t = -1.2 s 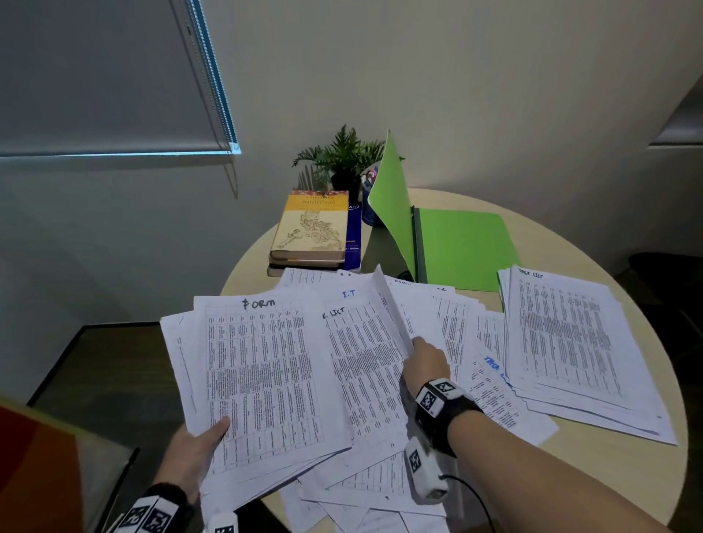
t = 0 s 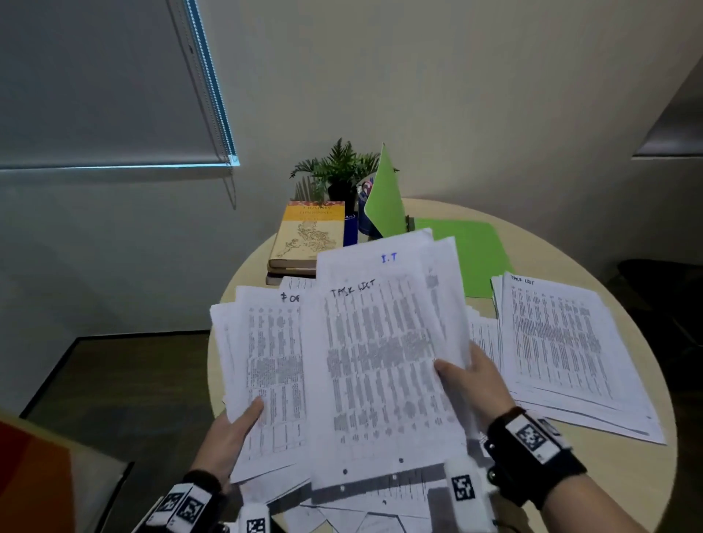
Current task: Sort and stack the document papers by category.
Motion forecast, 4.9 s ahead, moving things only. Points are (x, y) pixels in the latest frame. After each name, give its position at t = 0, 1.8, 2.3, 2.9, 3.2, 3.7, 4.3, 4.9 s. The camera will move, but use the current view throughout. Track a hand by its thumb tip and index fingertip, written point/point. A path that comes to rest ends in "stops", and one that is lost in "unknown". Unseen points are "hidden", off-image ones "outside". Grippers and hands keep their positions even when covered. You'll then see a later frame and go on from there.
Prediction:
papers headed TASK LIST in black: (382, 363) hidden (575, 351) stops
papers marked IT in red: hidden (387, 405) (387, 405) (386, 415) (408, 400) (424, 392) (450, 399) (436, 391)
printed table sheets: hidden (300, 352) (300, 352) (300, 352) (309, 362) (325, 365) (318, 394) (305, 396)

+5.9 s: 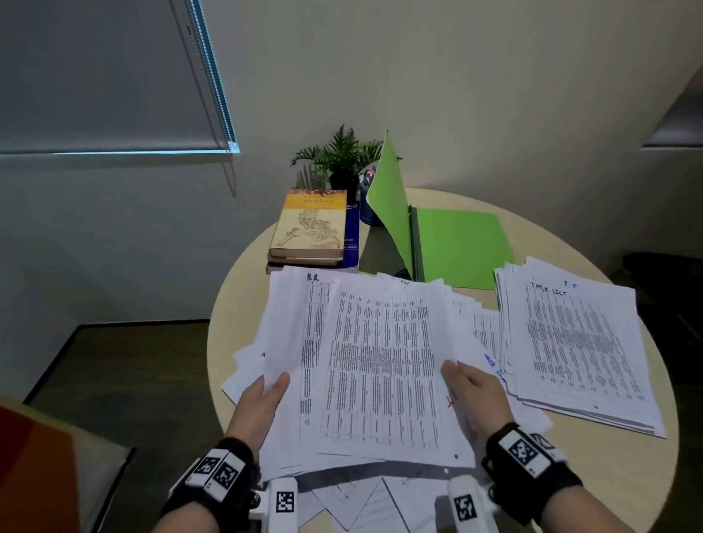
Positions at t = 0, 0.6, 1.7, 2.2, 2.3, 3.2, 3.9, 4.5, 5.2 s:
papers marked IT in red: (382, 368) (337, 379) (262, 367) (241, 372) (249, 372) (262, 371) (273, 365) (267, 358) (202, 385)
papers marked H.R. in the corner: hidden hidden (409, 371) (395, 361) (397, 355) (400, 348) (470, 311) (510, 287) (399, 373)
left hand: (288, 371)/(296, 366) (296, 419)/(297, 396) (232, 404)/(234, 385) (213, 412)/(217, 391) (222, 412)/(224, 391) (233, 411)/(237, 393) (239, 402)/(242, 384) (232, 398)/(237, 376) (167, 442)/(169, 416)
right hand: (446, 360)/(437, 364) (370, 390)/(382, 381) (474, 381)/(483, 354) (443, 390)/(452, 402) (442, 381)/(446, 392) (438, 381)/(455, 376) (520, 354)/(515, 354) (572, 330)/(564, 329) (459, 380)/(453, 380)

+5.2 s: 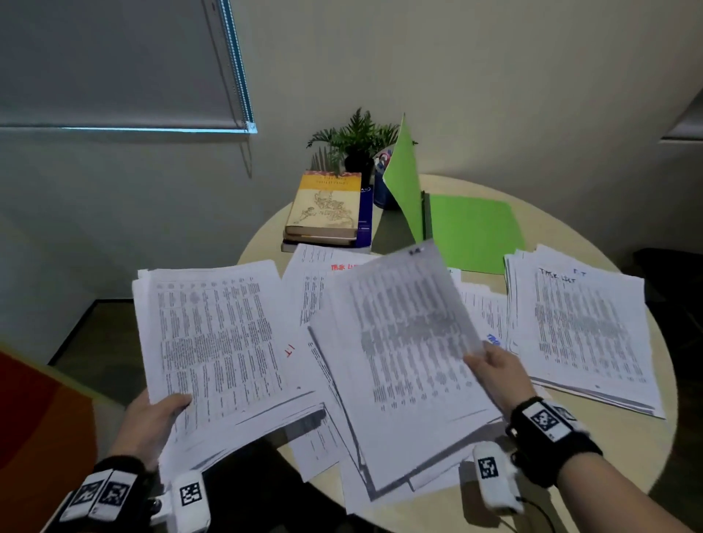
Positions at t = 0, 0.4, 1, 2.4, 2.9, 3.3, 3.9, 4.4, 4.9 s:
papers marked IT in red: (220, 352) (252, 349) (273, 338) hidden hidden hidden hidden hidden hidden
papers marked H.R. in the corner: (409, 346) (375, 370) (451, 274) hidden hidden (595, 318) stops
papers headed TASK LIST in red: (316, 295) (316, 295) (316, 295) (316, 295) (316, 295) (316, 295) (316, 295) (348, 323) (351, 327)
papers headed TASK LIST in blue: (505, 354) (505, 354) (505, 354) (505, 354) (505, 354) (505, 354) (505, 354) (479, 374) (491, 372)
left hand: (190, 397)/(192, 375) (216, 393)/(217, 370) (243, 376)/(246, 355) unknown
right hand: (466, 354)/(460, 354) (417, 384)/(435, 363) (497, 309)/(498, 309) unknown

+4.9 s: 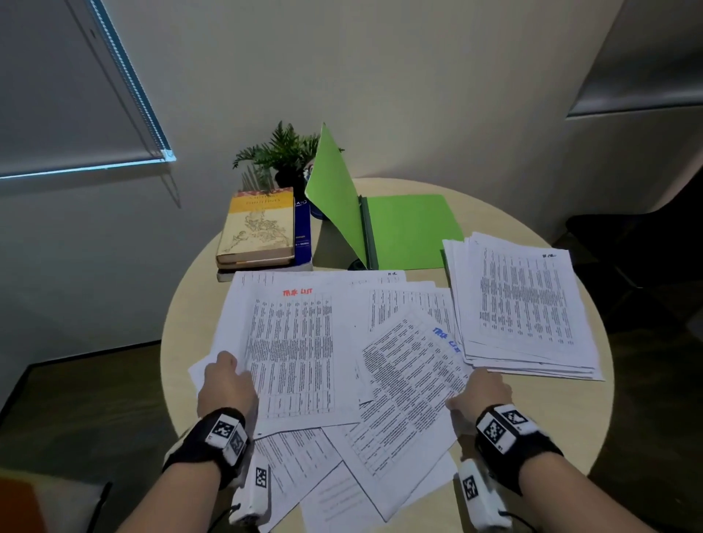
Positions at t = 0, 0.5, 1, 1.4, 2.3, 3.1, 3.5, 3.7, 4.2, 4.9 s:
papers headed TASK LIST in red: (297, 352) (287, 373) (281, 372) (282, 361) hidden hidden hidden hidden hidden hidden
papers headed TASK LIST in blue: (404, 396) (395, 382) (437, 321) (424, 303) (325, 376) (250, 376) (266, 369) (258, 371) (242, 378) (218, 380)
papers with small red heading: (406, 302) (406, 302) (406, 302) (406, 302) (406, 302) (406, 302) (399, 339) (394, 346) (398, 348) (398, 327)
left hand: (241, 375)/(237, 372) (254, 404)/(252, 387) (242, 405)/(248, 396) (244, 390)/(255, 384) (277, 387)/(278, 380) (209, 409)/(213, 403) (223, 395)/(226, 392) (217, 399)/(219, 394) (203, 405)/(207, 401) (174, 412)/(178, 408)
right hand: (444, 400)/(468, 392) (436, 380)/(461, 354) (491, 291)/(484, 297) (478, 285)/(470, 283) (367, 367)/(358, 345) (383, 370)/(381, 369) (439, 389)/(453, 385) (441, 398)/(444, 394) (440, 392)/(467, 374) (449, 331)/(440, 338)

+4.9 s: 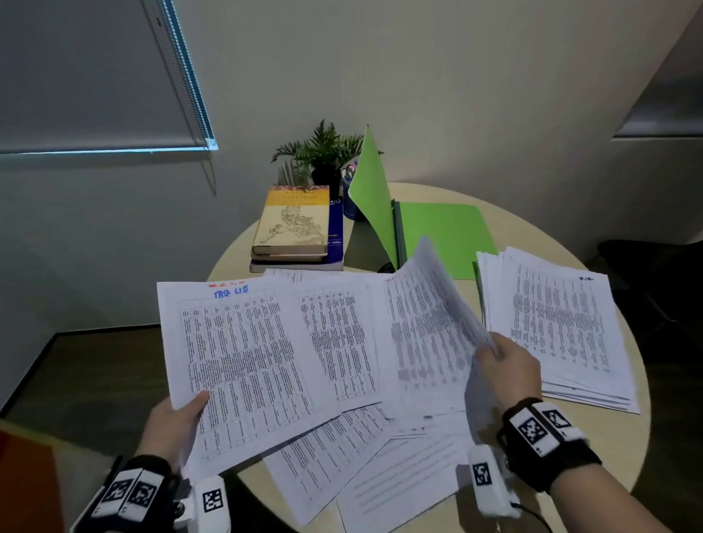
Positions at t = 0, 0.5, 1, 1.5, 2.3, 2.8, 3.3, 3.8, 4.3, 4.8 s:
papers headed TASK LIST in blue: (244, 368) (267, 369) (285, 361) (232, 373) (260, 372) (270, 376) (291, 368) (295, 358) hidden hidden
papers with small red heading: (428, 335) (476, 293) (458, 292) (346, 344) (400, 348) (424, 332) (458, 282) (421, 295) (345, 350) (410, 347)
left hand: (206, 395)/(207, 391) (225, 393)/(227, 385) (241, 386)/(244, 381) (190, 401)/(197, 394) (215, 398)/(223, 395) (226, 401)/(233, 396) (248, 390)/(253, 386) (269, 375)/(273, 372) (315, 392)/(310, 358) (363, 458)/(360, 431)
right hand: (486, 345)/(476, 352) (550, 312)/(548, 305) (527, 326)/(525, 318) (397, 358)/(404, 347) (451, 372)/(456, 380) (482, 357)/(476, 345) (512, 327)/(506, 318) (476, 339)/(471, 328) (413, 364)/(417, 342) (450, 379)/(446, 365)

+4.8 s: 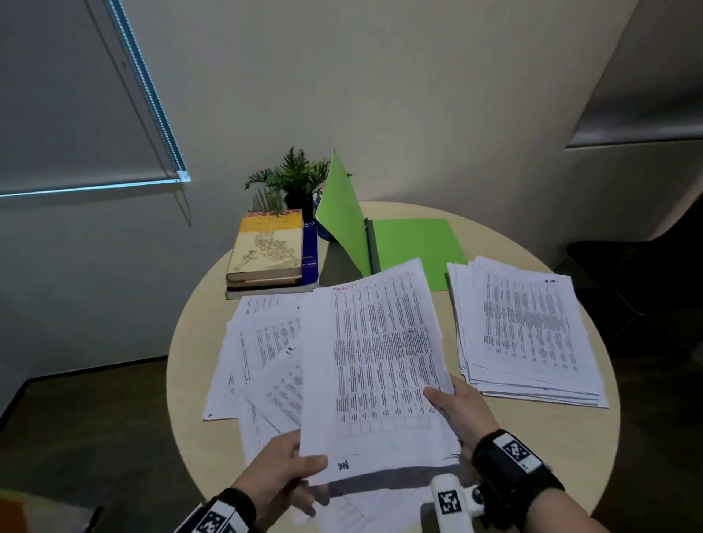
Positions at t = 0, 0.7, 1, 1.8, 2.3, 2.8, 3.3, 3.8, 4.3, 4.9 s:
papers with small red heading: (376, 363) hidden hidden (527, 322) stops
sheet marked I.T. in black: (280, 393) (280, 393) (280, 393) (280, 393) (348, 410) (391, 356) (374, 353) (312, 387) (248, 396) (219, 406)
table sheet headed HR: (269, 343) (269, 343) (269, 343) (269, 343) (269, 343) (294, 374) (287, 374) hidden hidden hidden
sheet of faint paragraph text: (368, 512) (368, 512) (368, 512) (368, 512) (368, 512) (368, 512) (368, 512) (368, 512) (391, 428) (406, 285)

